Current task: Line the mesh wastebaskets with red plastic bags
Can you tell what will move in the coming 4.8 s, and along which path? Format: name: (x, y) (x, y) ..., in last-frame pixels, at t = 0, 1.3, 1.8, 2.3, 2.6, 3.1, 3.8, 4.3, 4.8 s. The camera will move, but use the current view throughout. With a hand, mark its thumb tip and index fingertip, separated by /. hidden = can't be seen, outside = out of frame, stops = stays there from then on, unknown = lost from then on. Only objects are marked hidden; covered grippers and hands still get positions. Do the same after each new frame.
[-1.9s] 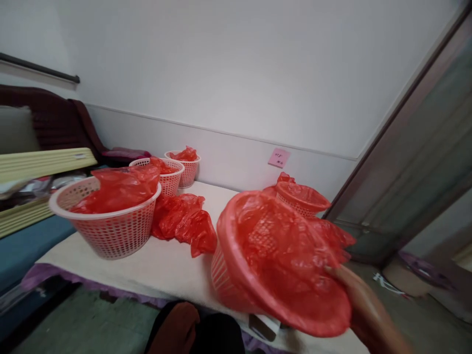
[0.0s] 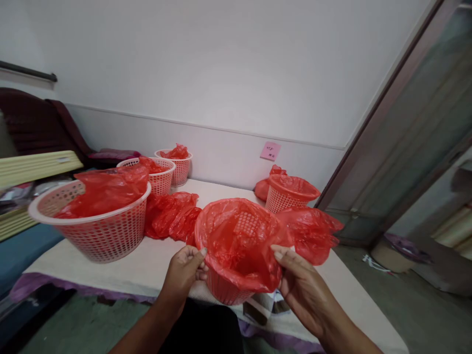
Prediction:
red plastic bag: (240, 242) (245, 231) (240, 231) (236, 242) (233, 245) (229, 251) (238, 240) (233, 250) (243, 265)
left hand: (210, 247)/(201, 259) (237, 271)/(234, 273) (236, 253)/(228, 256) (223, 195)/(226, 200) (225, 194)/(228, 191) (181, 220)/(178, 221) (159, 233)/(152, 238) (172, 248)/(169, 245) (187, 249)/(185, 252)
right hand: (276, 251)/(275, 248) (247, 280)/(244, 267) (242, 269)/(240, 284) (237, 289)/(235, 303) (248, 278)/(249, 290) (266, 250)/(260, 245) (320, 268)/(312, 262) (299, 246)/(302, 246) (307, 250)/(305, 250)

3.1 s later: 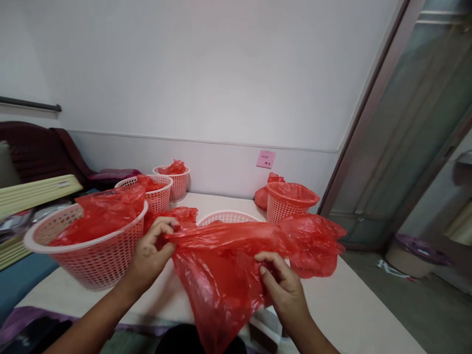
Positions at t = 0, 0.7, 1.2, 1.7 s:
red plastic bag: (223, 270) (234, 258) (229, 269) (240, 285)
left hand: (174, 241)/(170, 242) (153, 256)/(145, 261) (165, 272)/(163, 268) (180, 272)/(179, 275)
right hand: (262, 267)/(257, 261) (321, 283)/(314, 276) (298, 260)/(302, 259) (305, 263)/(305, 263)

